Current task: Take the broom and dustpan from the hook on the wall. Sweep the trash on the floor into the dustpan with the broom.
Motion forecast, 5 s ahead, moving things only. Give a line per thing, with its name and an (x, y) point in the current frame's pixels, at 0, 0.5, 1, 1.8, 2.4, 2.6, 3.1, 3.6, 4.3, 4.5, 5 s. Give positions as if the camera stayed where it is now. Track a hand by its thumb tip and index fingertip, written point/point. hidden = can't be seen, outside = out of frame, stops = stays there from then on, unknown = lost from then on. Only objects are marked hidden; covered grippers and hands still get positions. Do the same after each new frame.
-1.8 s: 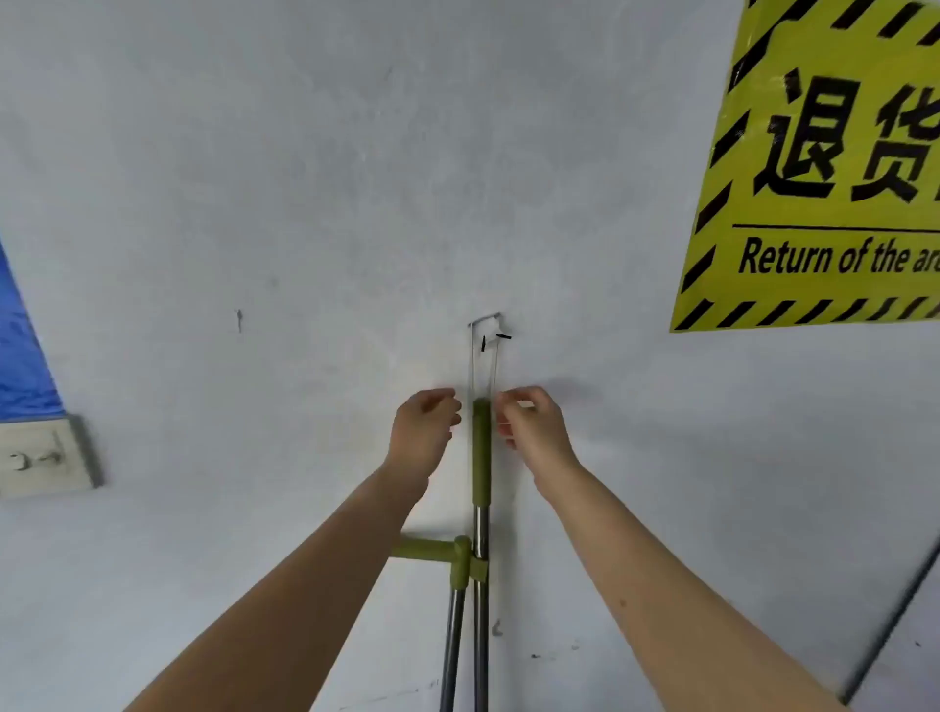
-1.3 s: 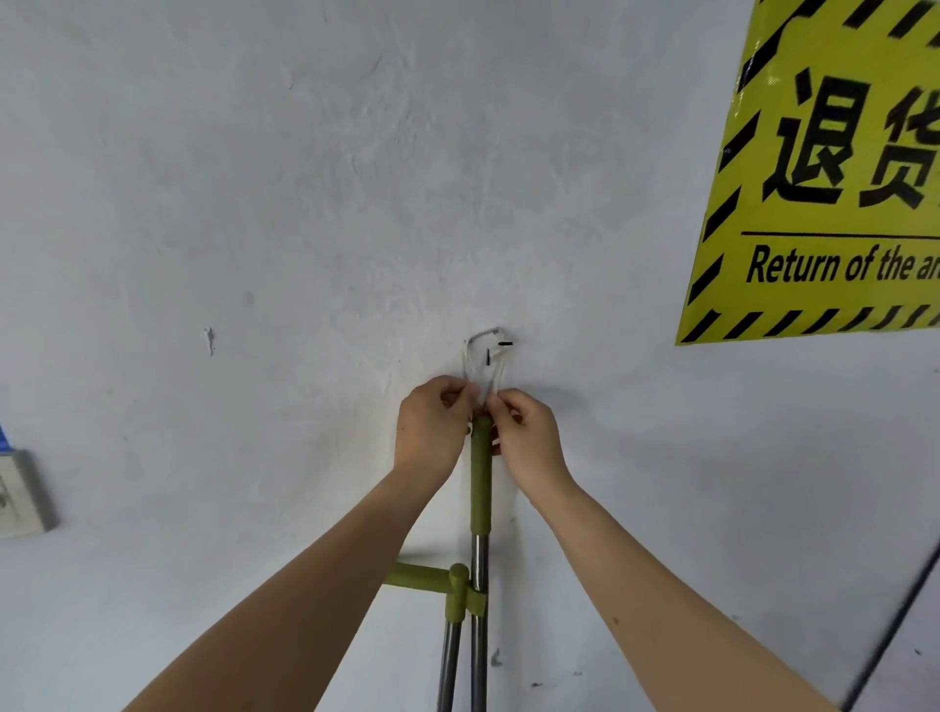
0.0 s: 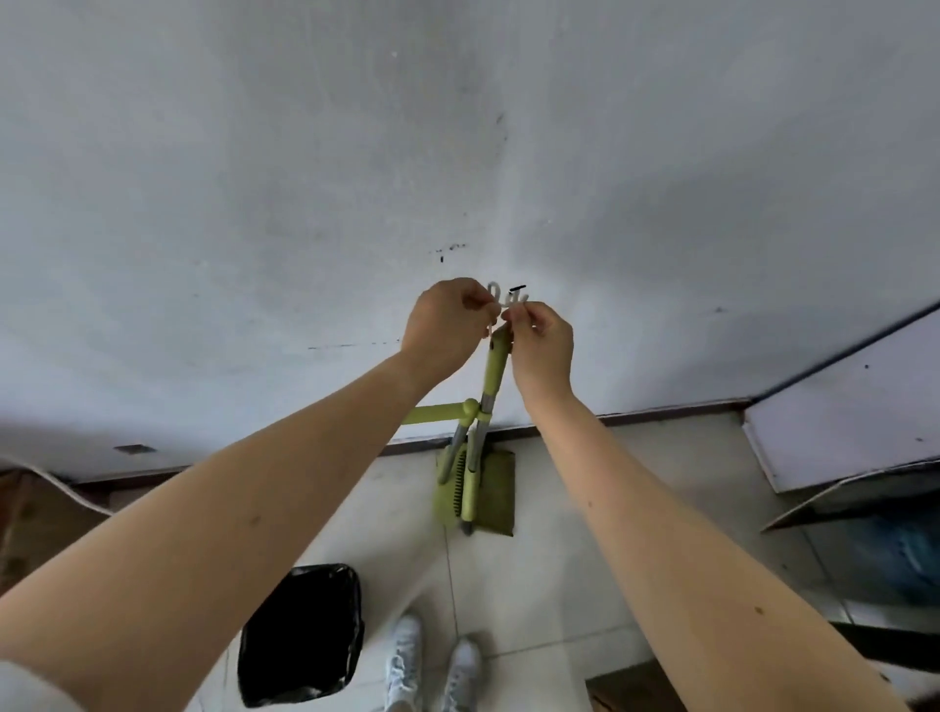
green broom with metal pole: (479, 437) (468, 455) (472, 459) (501, 456) (526, 493) (556, 514) (623, 688) outside outside outside hidden
green long-handled dustpan: (473, 482) (472, 491) (480, 486) (478, 488) (486, 528) (485, 566) (500, 654) outside outside outside outside
left hand: (490, 309)/(497, 311) (430, 357)/(443, 377) (461, 447)/(454, 429) (439, 444)/(431, 430) (493, 478)/(495, 455) (537, 494)/(540, 479) (626, 690)/(630, 657) outside outside unknown
right hand: (519, 311)/(500, 322) (450, 376)/(451, 370) (455, 366)/(466, 392) (534, 387)/(539, 405) (553, 455)/(560, 472) (611, 447)/(597, 462) (776, 667)/(749, 679) outside unknown

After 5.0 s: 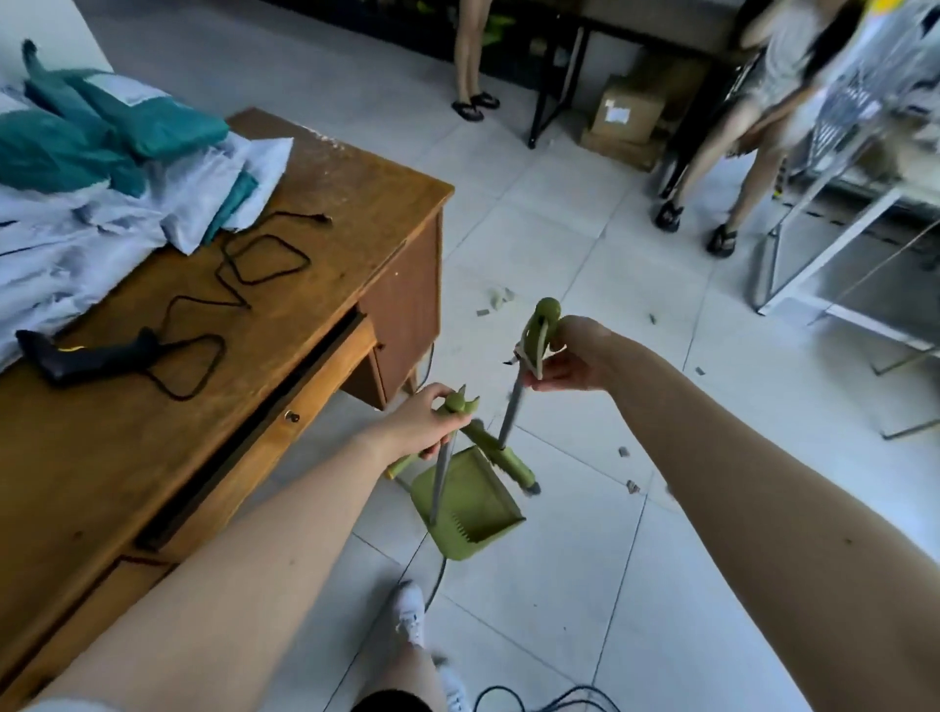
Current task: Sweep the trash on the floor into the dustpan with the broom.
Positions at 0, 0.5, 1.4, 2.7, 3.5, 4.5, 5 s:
green broom with metal pole: (510, 415) (508, 342) (545, 200) (543, 293) (580, 338) (732, 362) (764, 330)
green long-handled dustpan: (460, 502) (456, 395) (495, 260) (491, 260) (528, 316) (632, 347) (674, 315)
pile of paper and cardboard scraps: (501, 299) (501, 299) (501, 299) (504, 370) (521, 413) (626, 462) (656, 457)
left hand: (472, 414)/(464, 401) (483, 318)/(482, 313) (501, 221)/(496, 220) (489, 239)/(479, 233) (519, 281)/(506, 276) (617, 307)/(603, 304) (665, 279)/(654, 277)
right hand: (549, 352)/(523, 355) (525, 277)/(522, 278) (559, 202)/(557, 199) (578, 317)/(576, 320) (630, 366)/(618, 365) (819, 365)/(785, 358) (837, 341)/(839, 343)

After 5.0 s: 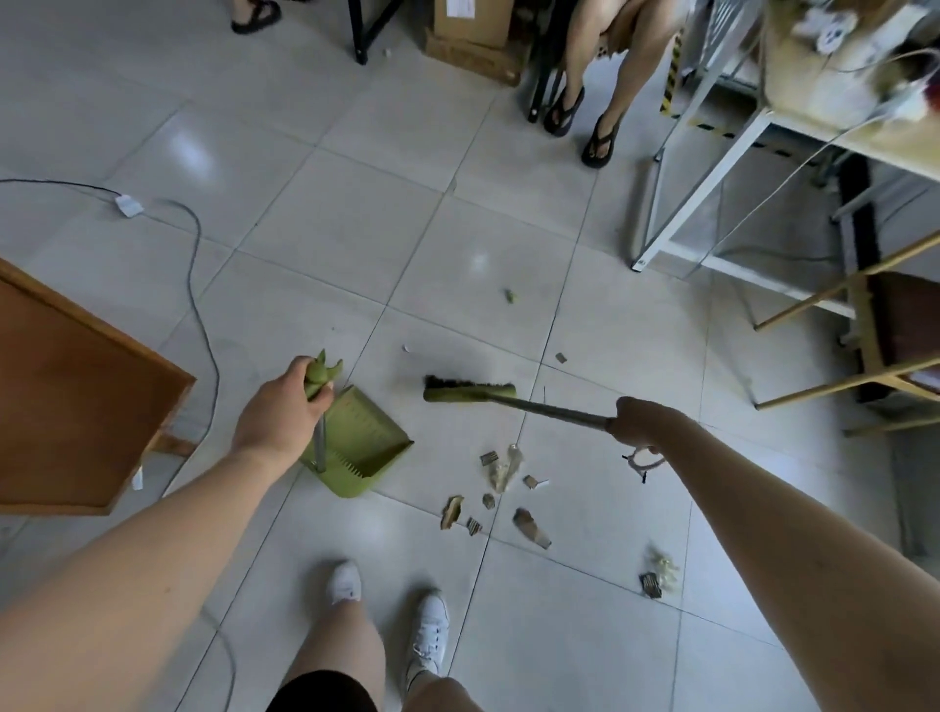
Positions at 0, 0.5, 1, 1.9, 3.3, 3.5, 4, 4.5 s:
green broom with metal pole: (529, 407) (512, 252) (472, 266) (461, 506) (616, 375) (597, 390) (500, 508) (501, 589)
green long-handled dustpan: (350, 440) (349, 313) (343, 283) (304, 469) (438, 403) (431, 406) (366, 479) (299, 605)
pile of paper and cardboard scraps: (499, 487) (499, 487) (499, 487) (490, 489) (533, 474) (533, 474) (480, 511) (468, 546)
left hand: (329, 381)/(316, 375) (332, 276)/(324, 269) (316, 257)/(307, 251) (288, 441)/(277, 420) (398, 401)/(391, 376) (402, 395)/(391, 369) (337, 455)/(331, 424) (267, 547)/(263, 516)
right hand: (619, 424)/(622, 426) (535, 287)/(534, 293) (480, 307)/(479, 313) (505, 601)/(504, 568) (618, 419)/(617, 418) (597, 444)/(603, 449) (500, 577)/(497, 587) (514, 682)/(516, 669)

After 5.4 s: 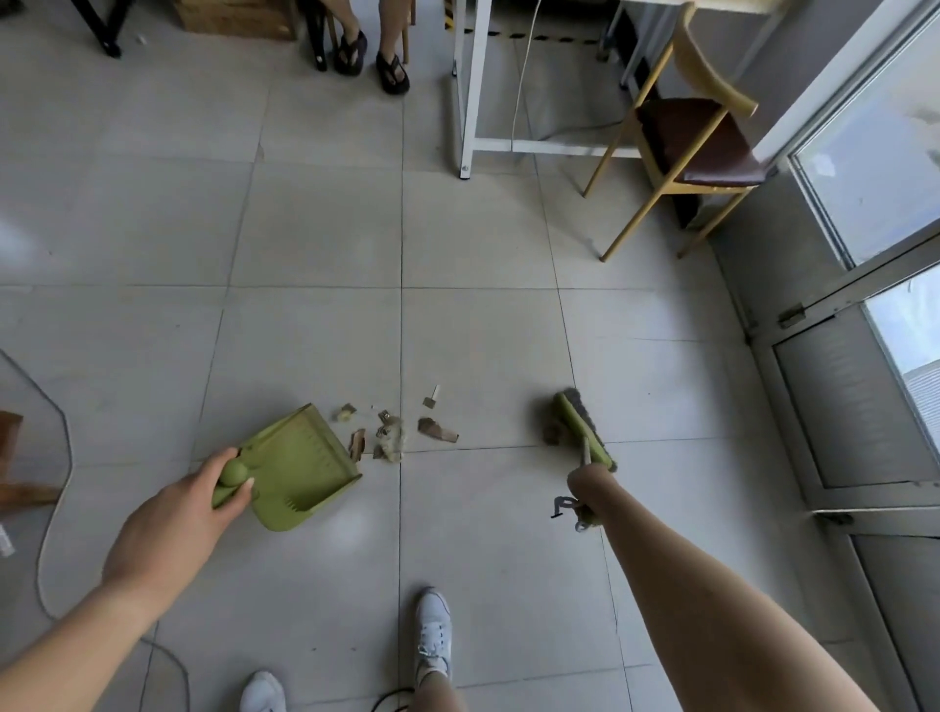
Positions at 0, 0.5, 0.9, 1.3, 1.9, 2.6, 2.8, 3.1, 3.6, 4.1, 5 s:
green broom with metal pole: (585, 445) (449, 463) (345, 483) (226, 506) (165, 507) (228, 441) (289, 420) (319, 422) (360, 398) (342, 477) (282, 563)
green long-handled dustpan: (291, 467) (216, 513) (33, 579) outside outside outside (53, 582) (131, 539) (195, 533) (145, 588) (53, 661)
pile of paper and cardboard scraps: (388, 433) (388, 433) (344, 446) (288, 464) (227, 491) (257, 451) (277, 447) (294, 442) (308, 443) (282, 481) (214, 537)
left hand: (248, 489)/(231, 460) (155, 529)/(136, 501) outside outside outside outside outside (71, 549)/(44, 533) (154, 538)/(130, 511) (117, 584)/(105, 548) (23, 652)/(22, 604)
right hand: (566, 499)/(586, 513) (431, 483)/(424, 487) unknown

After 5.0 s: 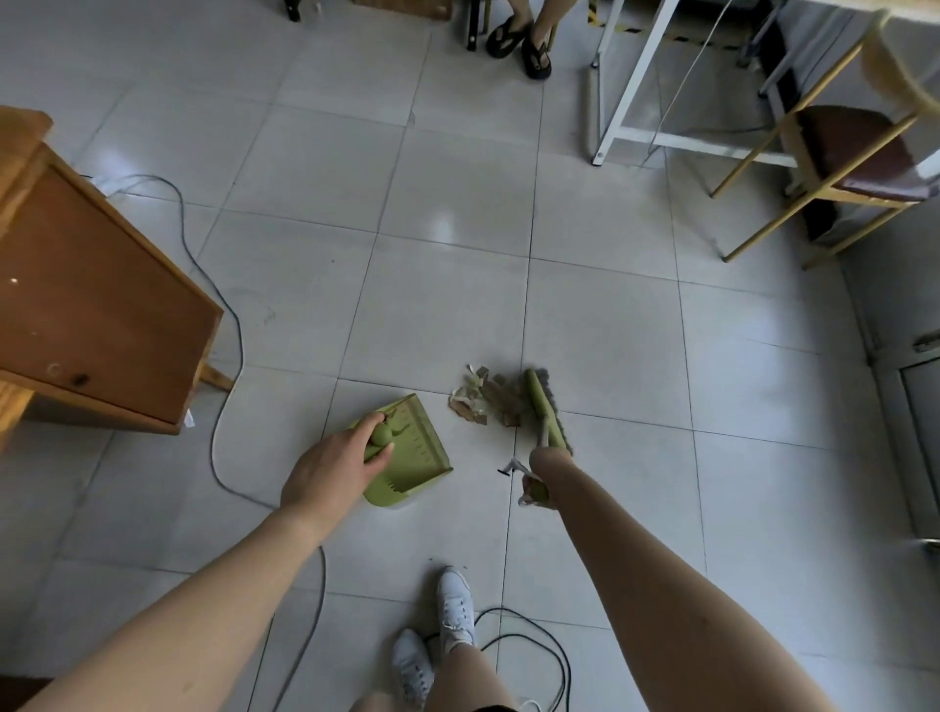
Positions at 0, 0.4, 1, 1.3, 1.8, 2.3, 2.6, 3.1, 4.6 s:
green broom with metal pole: (545, 427) (518, 389) (516, 379) (522, 396) (525, 452) (559, 422) (576, 437) (558, 483) (464, 398)
green long-handled dustpan: (404, 451) (405, 426) (426, 426) (448, 431) (467, 454) (466, 483) (471, 507) (435, 537) (370, 492)
pile of paper and cardboard scraps: (489, 398) (476, 378) (477, 378) (482, 383) (478, 435) (487, 466) (485, 492) (451, 526) (388, 478)
left hand: (392, 437)/(379, 407) (394, 408)/(382, 384) (408, 404)/(399, 393) (424, 406)/(414, 408) (444, 428)/(434, 432) (443, 459)/(430, 457) (439, 478)/(430, 481) (413, 510)/(400, 495) (346, 470)/(335, 460)
right hand: (529, 457)/(527, 459) (532, 420)/(522, 418) (523, 415)/(522, 410) (526, 461)/(538, 467) (570, 485)/(563, 492) (610, 452)/(621, 475) (620, 470)/(623, 482) (578, 531)/(575, 537) (486, 433)/(485, 438)

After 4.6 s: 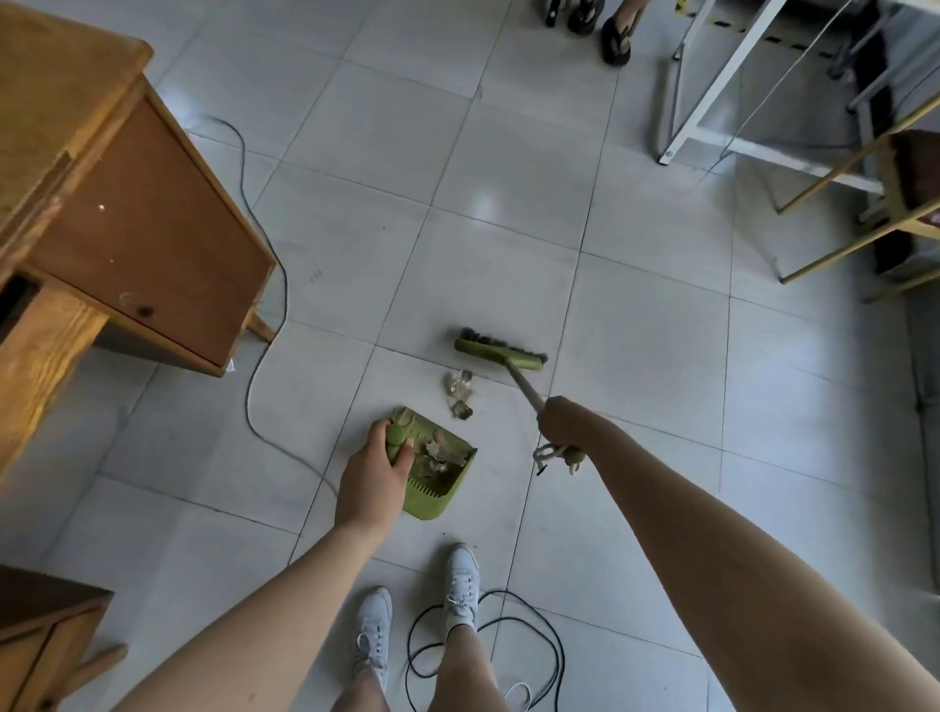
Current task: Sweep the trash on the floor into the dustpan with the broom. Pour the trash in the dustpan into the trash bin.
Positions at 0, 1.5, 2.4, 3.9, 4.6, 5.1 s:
green broom with metal pole: (523, 385) (456, 483) (306, 446) (130, 641) (95, 471) (146, 522)
green long-handled dustpan: (427, 462) (356, 510) (193, 554) outside (70, 596) (123, 592)
pile of paper and cardboard scraps: (442, 452) (358, 515) (213, 555) outside (68, 588) (131, 580)
left hand: (408, 438)/(396, 426) (332, 493)/(324, 473) (102, 533)/(80, 504) outside (11, 616)/(9, 633) (68, 627)/(67, 639)
right hand: (541, 423)/(537, 427) (521, 490)/(515, 505) (346, 372)/(335, 398) (178, 574)/(169, 596) (171, 472)/(146, 474) (192, 494)/(184, 500)

